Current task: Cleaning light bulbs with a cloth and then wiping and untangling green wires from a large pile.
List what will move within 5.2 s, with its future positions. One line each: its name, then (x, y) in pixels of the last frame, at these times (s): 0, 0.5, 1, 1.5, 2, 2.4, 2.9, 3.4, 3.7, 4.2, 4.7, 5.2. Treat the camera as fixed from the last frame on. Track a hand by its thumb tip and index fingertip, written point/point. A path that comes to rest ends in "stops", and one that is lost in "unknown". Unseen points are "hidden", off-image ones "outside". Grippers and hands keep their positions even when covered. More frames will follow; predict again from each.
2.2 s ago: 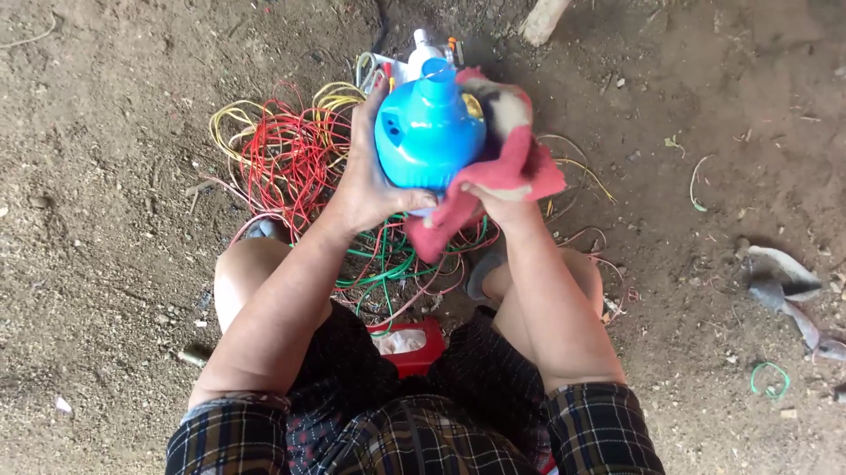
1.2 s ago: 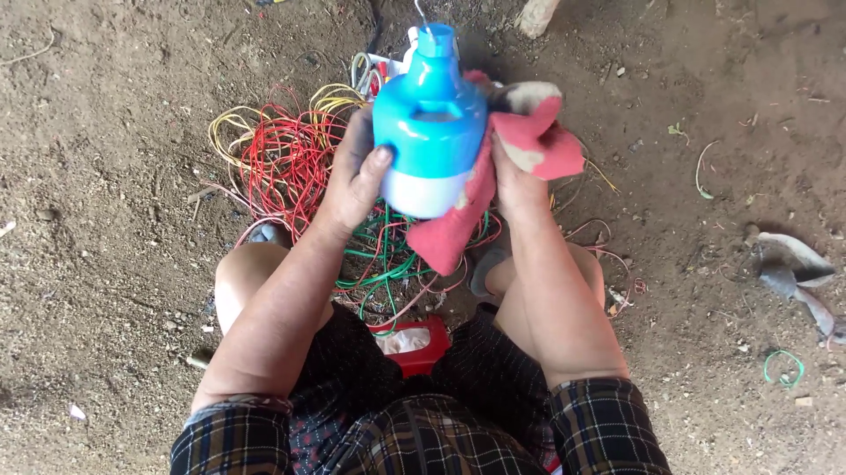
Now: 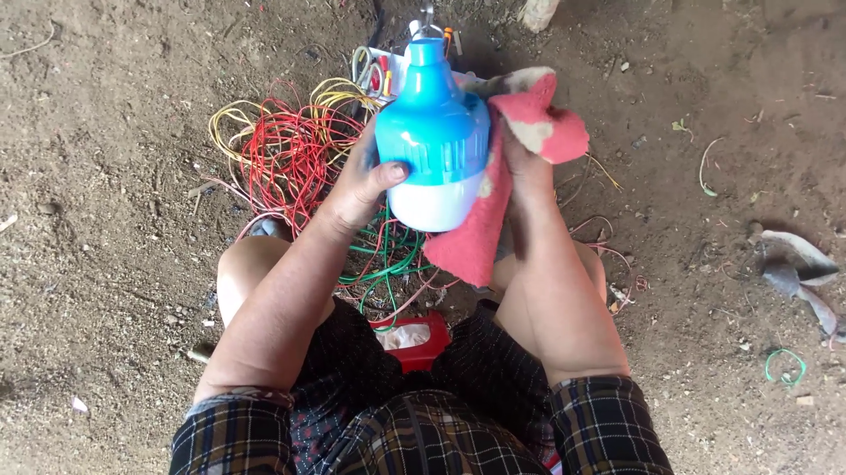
blue and white light bulb: (432, 145) (428, 137) (424, 135) (389, 105) (411, 110) (414, 138) (408, 155) (398, 137) (394, 135) (400, 153) (394, 139) (398, 145)
pink cloth with beige spots: (500, 172) (480, 178) (483, 186) (464, 154) (467, 165) (498, 146) (474, 165) (471, 166) (471, 166) (487, 171) (483, 162) (486, 160)
left hand: (414, 167)/(411, 97) (410, 144)/(418, 104) (400, 128)/(407, 99) (387, 117)/(350, 92) (420, 158)/(364, 94) (354, 111)/(374, 91) (394, 143)/(405, 101) (338, 101)/(376, 98) (336, 102)/(375, 92) (339, 109)/(379, 100) (330, 98)/(369, 93) (331, 101)/(364, 102)
right hand: (492, 117)/(509, 98) (486, 121)/(477, 131) (479, 108)/(471, 126) (415, 190)/(444, 128) (473, 142)/(471, 132) (433, 164)/(461, 151) (448, 170)/(460, 125) (456, 177)/(453, 136) (430, 193)/(425, 137) (454, 172)/(433, 96) (449, 177)/(452, 140) (443, 151)/(458, 138)

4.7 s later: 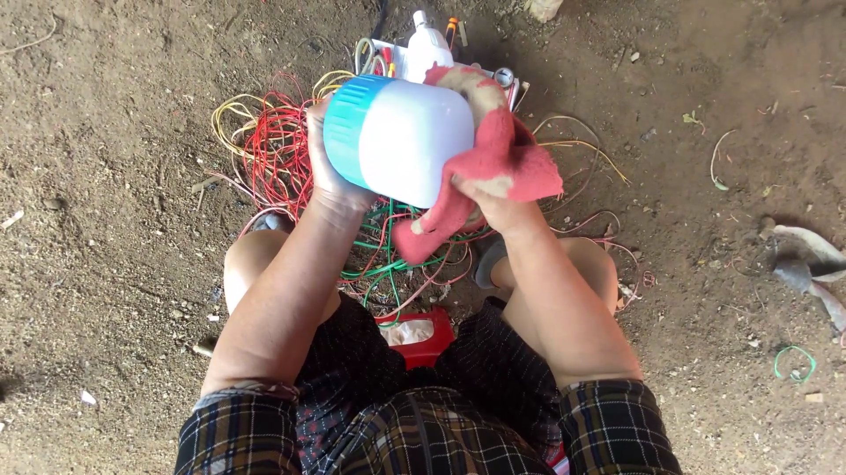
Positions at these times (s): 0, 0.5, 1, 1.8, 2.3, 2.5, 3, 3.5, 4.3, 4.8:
blue and white light bulb: (394, 137) (398, 143) (409, 147) (393, 132) (404, 132) (414, 121) (403, 122) (413, 161) (414, 114) (446, 137)
pink cloth with beige spots: (486, 161) (489, 159) (473, 176) (467, 180) (489, 162) (502, 149) (479, 155) (485, 176) (494, 161) (504, 159)
left hand: (329, 95)/(369, 90) (330, 98)/(363, 99) (349, 104)/(363, 116) (333, 97)/(373, 91) (344, 105)/(347, 50) (348, 91)/(389, 86) (380, 119)/(365, 76) (392, 160)/(391, 75) (411, 164)/(371, 70) (463, 205)/(410, 83)
right hand: (451, 176)/(454, 138) (445, 150)/(460, 136) (469, 134)/(475, 135) (439, 166)/(458, 146) (462, 177)/(470, 117) (451, 181)/(484, 109) (428, 189)/(469, 89) (447, 216)/(463, 113) (425, 177)/(468, 97) (455, 167)/(493, 94)

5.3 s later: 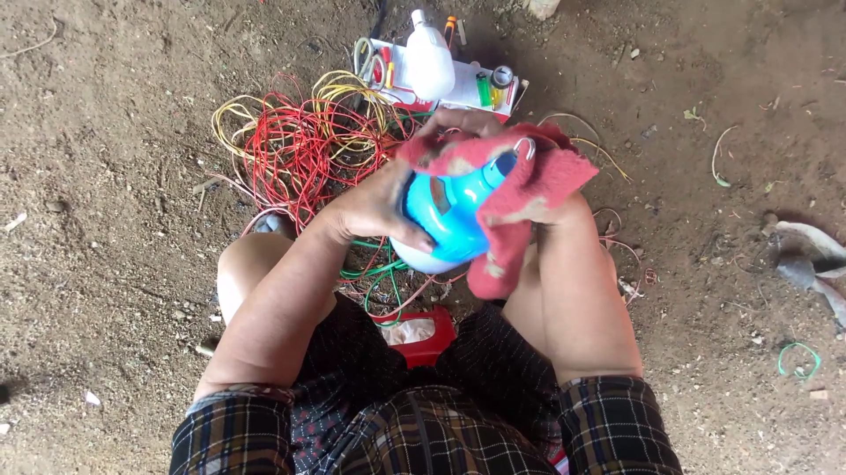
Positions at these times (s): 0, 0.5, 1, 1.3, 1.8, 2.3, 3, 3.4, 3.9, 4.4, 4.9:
blue and white light bulb: (447, 216) (438, 149) (430, 140) (421, 153) (416, 124) (433, 143) (424, 200) (428, 206) (469, 136) (455, 137) (459, 126)
pink cloth with beige spots: (521, 191) (504, 154) (623, 119) (472, 161) (454, 162) (457, 163) (482, 195) (485, 197) (530, 156) (524, 156) (514, 163)
left hand: (427, 247)/(439, 127) (452, 203)/(382, 72) (450, 174)/(383, 89) (457, 173)/(400, 113) (453, 162)/(380, 84) (445, 197)/(416, 88) (422, 216)/(424, 105) (430, 197)/(419, 99) (452, 213)/(407, 90) (388, 144)/(418, 120) (373, 131)/(436, 132)
right hand: (482, 168)/(510, 102) (455, 150)/(476, 91) (547, 111)/(559, 58) (439, 152)/(443, 105) (442, 141)/(493, 80) (435, 179)/(478, 88) (442, 182)/(465, 100) (457, 152)/(470, 140) (540, 93)/(542, 93) (530, 119)/(531, 93) (529, 137)/(504, 72)

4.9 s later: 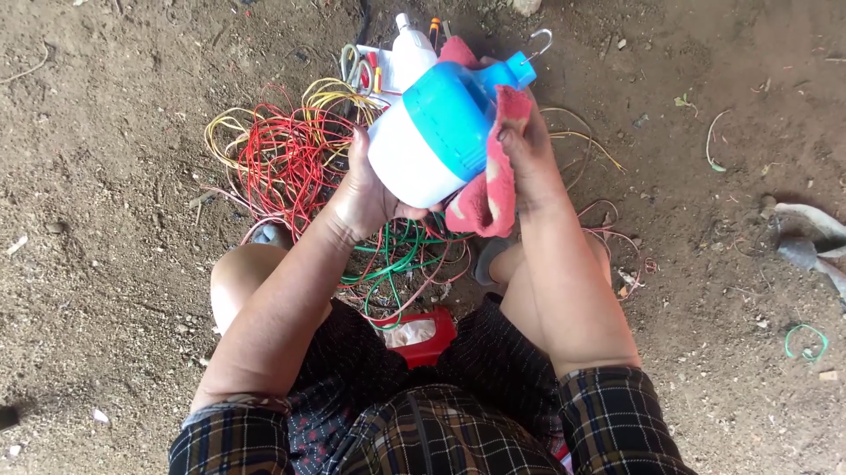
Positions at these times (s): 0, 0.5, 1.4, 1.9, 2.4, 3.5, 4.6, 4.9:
blue and white light bulb: (440, 128) (445, 107) (443, 125) (450, 119) (426, 120) (421, 155) (416, 158) (420, 170)
pink cloth with beige spots: (496, 161) (488, 171) (489, 179) (493, 180) (449, 165) (464, 204) (462, 203) (471, 208)
left hand: (356, 137)/(421, 134) (439, 163)/(398, 112) (387, 171)/(416, 128) (387, 147)/(390, 108) (431, 205)/(371, 89) (374, 142)/(398, 113) (393, 186)/(381, 116) (380, 146)/(395, 136)
right hand: (506, 136)/(481, 72) (503, 124)/(490, 74) (500, 160)/(491, 64) (482, 157)/(488, 65) (422, 177)/(502, 58) (471, 165)/(461, 81) (478, 126)/(469, 81) (479, 152)/(460, 99)

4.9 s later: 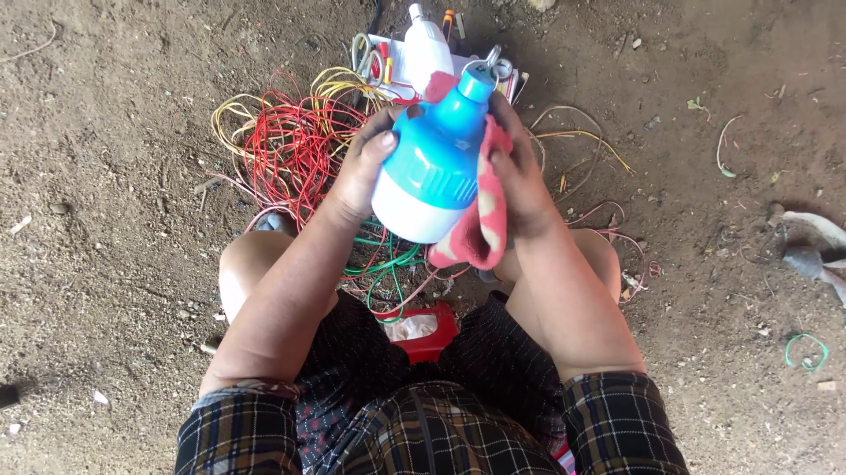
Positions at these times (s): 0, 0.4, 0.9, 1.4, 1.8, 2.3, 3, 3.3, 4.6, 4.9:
blue and white light bulb: (434, 164) (441, 146) (443, 158) (407, 119) (400, 118) (388, 114) (437, 118) (441, 134) (374, 137) (358, 151)
pink cloth with beige spots: (484, 205) (466, 193) (499, 171) (443, 169) (447, 162) (429, 199) (499, 177) (501, 187) (480, 87) (478, 77)
left hand: (393, 137)/(408, 127) (419, 141)/(423, 114) (434, 198)/(421, 101) (418, 166)/(367, 72) (384, 149)/(362, 74) (323, 97)/(387, 74) (379, 129)/(415, 97) (371, 131)/(419, 96) (319, 102)/(341, 108) (332, 122)/(327, 105)
right hand: (496, 147)/(478, 91) (494, 102)/(495, 82) (508, 97)/(506, 74) (473, 125)/(477, 70) (422, 180)/(476, 74) (453, 128)/(445, 91) (519, 105)/(516, 72) (534, 98)/(524, 77) (387, 185)/(414, 99) (401, 166)/(389, 117)

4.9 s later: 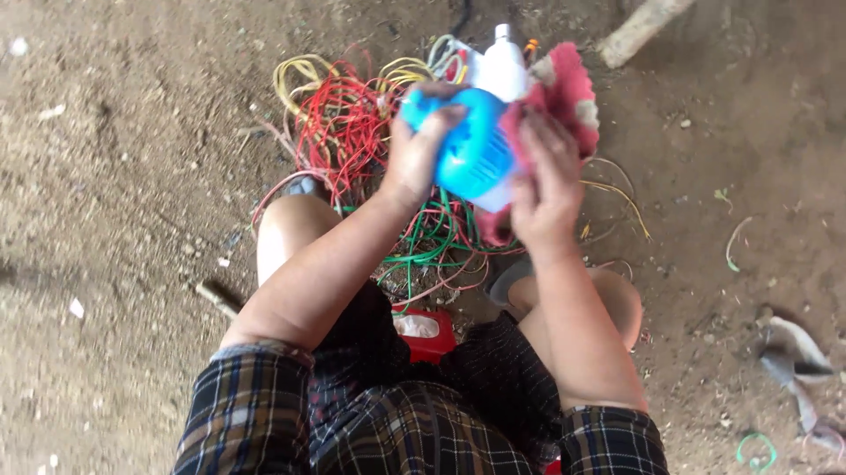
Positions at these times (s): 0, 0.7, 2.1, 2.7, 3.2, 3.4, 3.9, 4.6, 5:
blue and white light bulb: (471, 145) (482, 113) (449, 129) (563, 112) (583, 107) (567, 90) (555, 85) (539, 85) (536, 84)
pink cloth with beige spots: (555, 112) (482, 225) (434, 224) stops
left hand: (460, 112)/(456, 95) (432, 73)/(431, 68) (423, 77)/(420, 83) (490, 181)/(480, 142) (470, 258)/(476, 229) (482, 253)/(486, 224) (481, 238)/(484, 212) stops
right hand: (523, 171)/(523, 124) (538, 126)/(514, 117) (529, 149)/(495, 103) (578, 136)/(567, 132) (568, 109)/(609, 133) (551, 98)/(597, 113) (534, 94)/(584, 102) (519, 94)/(567, 101) (515, 93)/(562, 102)

